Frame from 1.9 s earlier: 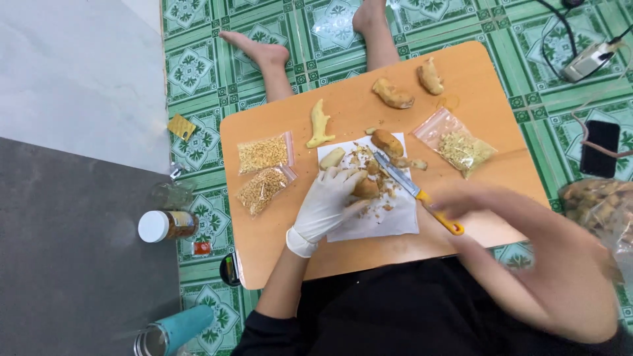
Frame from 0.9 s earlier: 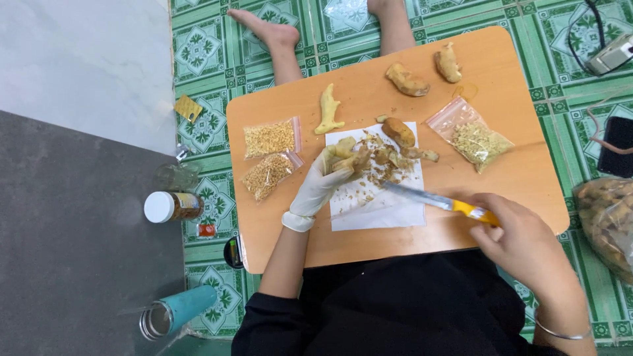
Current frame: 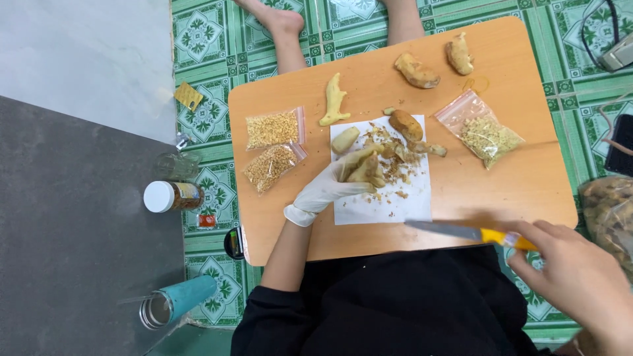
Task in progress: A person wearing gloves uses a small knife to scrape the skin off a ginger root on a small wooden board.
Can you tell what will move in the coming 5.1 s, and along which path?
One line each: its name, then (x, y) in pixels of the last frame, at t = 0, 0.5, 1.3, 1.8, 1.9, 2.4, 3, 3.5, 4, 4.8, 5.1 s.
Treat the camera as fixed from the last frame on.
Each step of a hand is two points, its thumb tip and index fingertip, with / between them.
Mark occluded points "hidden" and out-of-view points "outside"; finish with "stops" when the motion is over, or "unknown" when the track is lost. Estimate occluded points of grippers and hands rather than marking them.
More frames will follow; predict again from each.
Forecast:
yellow-handled knife: (473, 233) (480, 232) (420, 219) (422, 223) (423, 222) (421, 217) (420, 214) (432, 197) (423, 216) (426, 222) (428, 227)
knobby ginger root: (366, 170) (366, 168) (387, 206) (392, 209) (391, 209) (388, 210) (386, 211) (392, 208) (387, 210) (384, 215) (387, 220)
left hand: (366, 191)/(376, 149) (366, 191)/(375, 147) (400, 232)/(394, 203) (409, 224)/(399, 225) (410, 221)/(398, 222) (403, 221)/(393, 220) (408, 218)/(396, 206) (401, 217)/(401, 187) (403, 217)/(400, 190) (403, 225)/(400, 202) (409, 237)/(409, 208)
right hand: (522, 258)/(517, 228) (526, 256)/(516, 232) (434, 230)/(433, 215) (437, 233)/(437, 216) (436, 233)/(436, 216) (436, 230)/(437, 213) (435, 226)/(436, 209) (445, 214)/(448, 201) (442, 225)/(444, 212) (445, 233)/(443, 220) (446, 238)/(443, 225)

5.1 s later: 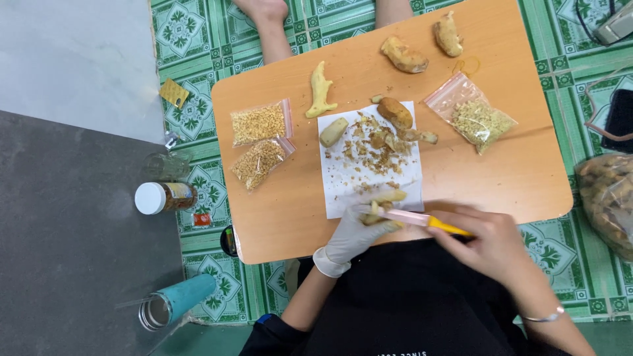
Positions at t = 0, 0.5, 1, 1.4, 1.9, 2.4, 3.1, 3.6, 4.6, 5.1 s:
yellow-handled knife: (415, 219) (405, 214) (402, 212) (404, 205) (399, 203) (408, 177) (425, 164) (437, 167) (433, 168) (431, 165)
knobby ginger root: (375, 213) (376, 213) (379, 213) (377, 211) (378, 212) (377, 207) (402, 204) (411, 200) (407, 199) (410, 204)
left hand: (397, 229)/(397, 199) (404, 224)/(393, 198) (404, 226)/(395, 204) (396, 223)/(388, 201) (395, 225)/(393, 207) (390, 216)/(376, 172) (406, 216)/(408, 191) (418, 205)/(419, 191) (410, 211)/(413, 188) (416, 215)/(418, 193)
right hand: (434, 228)/(431, 215) (417, 224)/(417, 214) (413, 219)/(412, 209) (418, 214)/(419, 205) (410, 211)/(411, 201) (421, 189)/(419, 186) (448, 176)/(442, 199) (459, 177)/(454, 205) (453, 178)/(445, 203) (453, 176)/(445, 201)

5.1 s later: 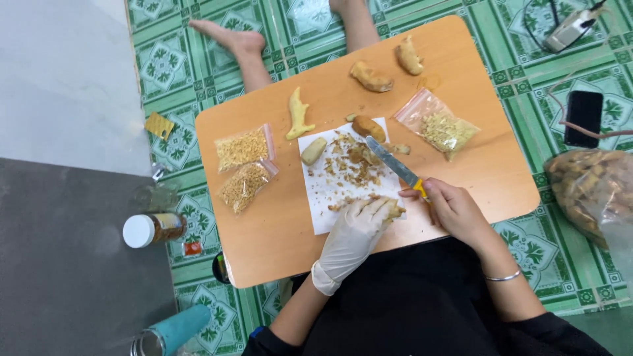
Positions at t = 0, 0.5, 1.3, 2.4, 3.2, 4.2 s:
yellow-handled knife: (405, 173) (410, 167) (391, 186) (427, 164) (388, 197) (385, 212)
knobby ginger root: (390, 211) (390, 211) (388, 212) (347, 202) (344, 202) (341, 204)
left hand: (396, 222)/(395, 200) (394, 222)/(396, 199) (396, 217)/(399, 198) (355, 209)/(345, 183) (367, 218)/(348, 182) (367, 224)/(343, 182)
right hand: (425, 182)/(421, 206) (429, 182)/(425, 202) (411, 197)/(410, 188) (439, 182)/(440, 167) (400, 205)/(397, 194) (395, 215)/(396, 205)

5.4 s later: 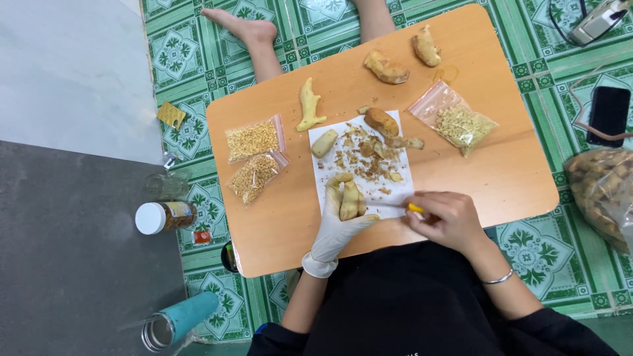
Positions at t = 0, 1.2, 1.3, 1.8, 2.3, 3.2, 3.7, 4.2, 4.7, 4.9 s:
yellow-handled knife: (398, 206) (399, 202) (398, 210) (396, 212) (397, 209) (405, 195) (401, 199) (401, 204) (402, 200) (405, 196)
right hand: (406, 213)/(407, 204) (410, 209)/(411, 200) (408, 212)/(409, 203) (406, 214)/(409, 205) (408, 211)/(410, 202) (413, 202)/(415, 193) (410, 204)/(413, 196) (410, 206)/(411, 200) (412, 205)/(414, 196) (414, 203)/(415, 194)

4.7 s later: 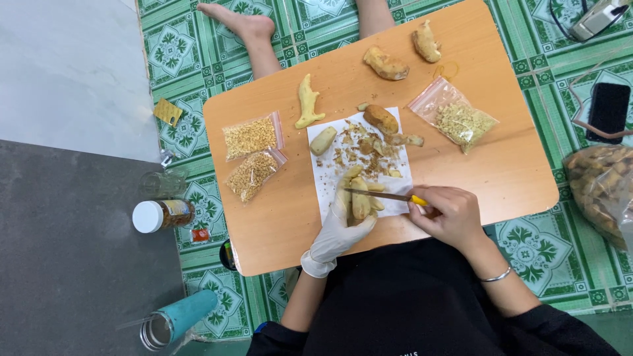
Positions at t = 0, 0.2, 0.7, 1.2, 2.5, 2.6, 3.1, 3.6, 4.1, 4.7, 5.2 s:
yellow-handled knife: (401, 198) (403, 194) (400, 199) (403, 194) (399, 196) (400, 188) (410, 186) (400, 204) (400, 195) (401, 195) (399, 206)

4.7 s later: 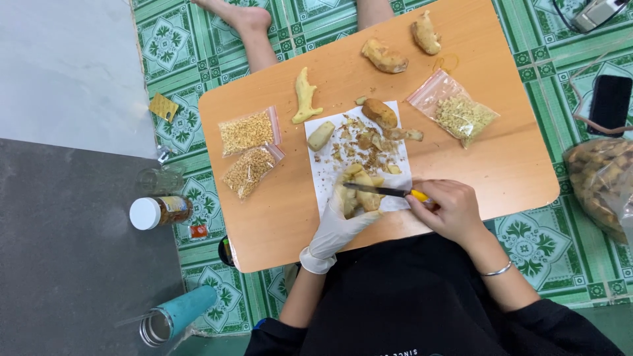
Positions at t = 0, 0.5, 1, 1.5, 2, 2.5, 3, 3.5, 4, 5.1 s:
yellow-handled knife: (401, 193) (399, 204) (398, 191) (397, 201) (397, 204) (420, 174) (403, 188) (404, 178) (410, 173) (419, 167)
left hand: (376, 218)/(354, 170) (374, 217)/(354, 168) (378, 221)/(355, 170) (378, 219)/(357, 168) (375, 216)/(352, 163) (372, 211)/(352, 168) (362, 202)/(358, 172) (365, 205)/(358, 176) (369, 209)/(363, 182) (368, 204)/(361, 173)
right hand: (408, 198)/(413, 198) (409, 201)/(414, 200) (409, 196)/(412, 196) (409, 198)/(415, 203) (407, 202)/(417, 205) (428, 184)/(427, 175) (414, 190)/(413, 183) (412, 186)/(410, 176) (416, 183)/(416, 172) (422, 182)/(427, 167)

